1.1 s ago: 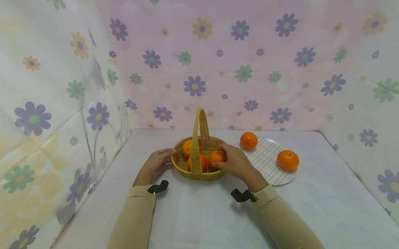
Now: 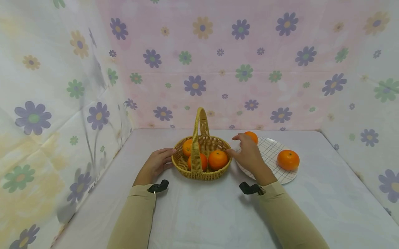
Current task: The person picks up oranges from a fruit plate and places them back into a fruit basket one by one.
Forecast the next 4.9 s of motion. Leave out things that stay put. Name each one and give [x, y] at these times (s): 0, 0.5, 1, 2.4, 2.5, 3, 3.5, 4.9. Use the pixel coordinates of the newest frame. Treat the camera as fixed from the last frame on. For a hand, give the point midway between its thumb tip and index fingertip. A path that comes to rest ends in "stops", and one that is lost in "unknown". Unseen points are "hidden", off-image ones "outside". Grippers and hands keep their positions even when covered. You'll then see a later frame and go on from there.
small dark orange: [251, 138] [247, 140] [248, 142] [247, 144] [247, 144] [245, 142] [241, 141] [233, 142]
right hand: [226, 145] [237, 142] [242, 141] [239, 143] [239, 142] [237, 139] [235, 138] [225, 142]

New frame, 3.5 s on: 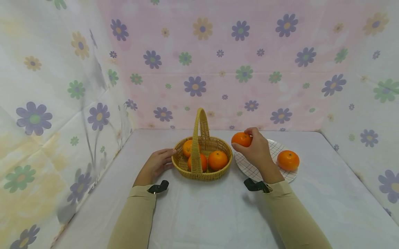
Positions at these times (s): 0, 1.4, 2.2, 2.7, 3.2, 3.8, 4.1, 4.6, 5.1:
small dark orange: [241, 141] [233, 142] [227, 144] [225, 146] [221, 149] stops
bright orange: [218, 160] [218, 160] [216, 161] [215, 163] [210, 164] stops
reddish orange: [197, 163] [197, 163] [197, 163] [195, 163] [188, 163] stops
right hand: [235, 139] [225, 142] [219, 147] [217, 149] [214, 151] stops

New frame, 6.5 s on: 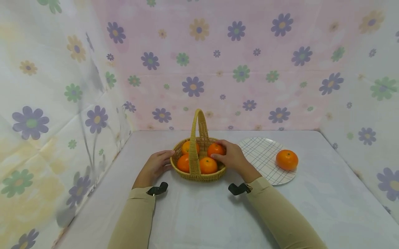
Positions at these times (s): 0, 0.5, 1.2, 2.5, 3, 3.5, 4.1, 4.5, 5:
large orange: [287, 160] [287, 160] [287, 160] [285, 160] [285, 159] [282, 152] [279, 148] [277, 146] [273, 146]
right hand: [209, 149] [213, 150] [238, 148] [276, 157] [277, 155] [274, 146] [269, 140] [268, 140] [265, 141]

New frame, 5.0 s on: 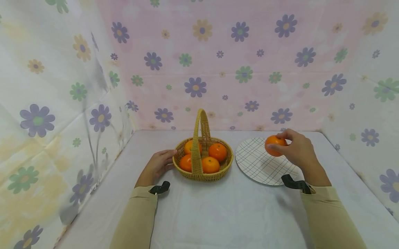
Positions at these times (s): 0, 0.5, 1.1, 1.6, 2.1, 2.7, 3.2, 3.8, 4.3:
large orange: [276, 146] [272, 146] [266, 145] [255, 140] [244, 137] [233, 140] [225, 141] [213, 144] [209, 146]
right hand: [268, 141] [266, 142] [259, 142] [249, 136] [238, 133] [227, 137] [219, 137] [209, 142] [203, 145]

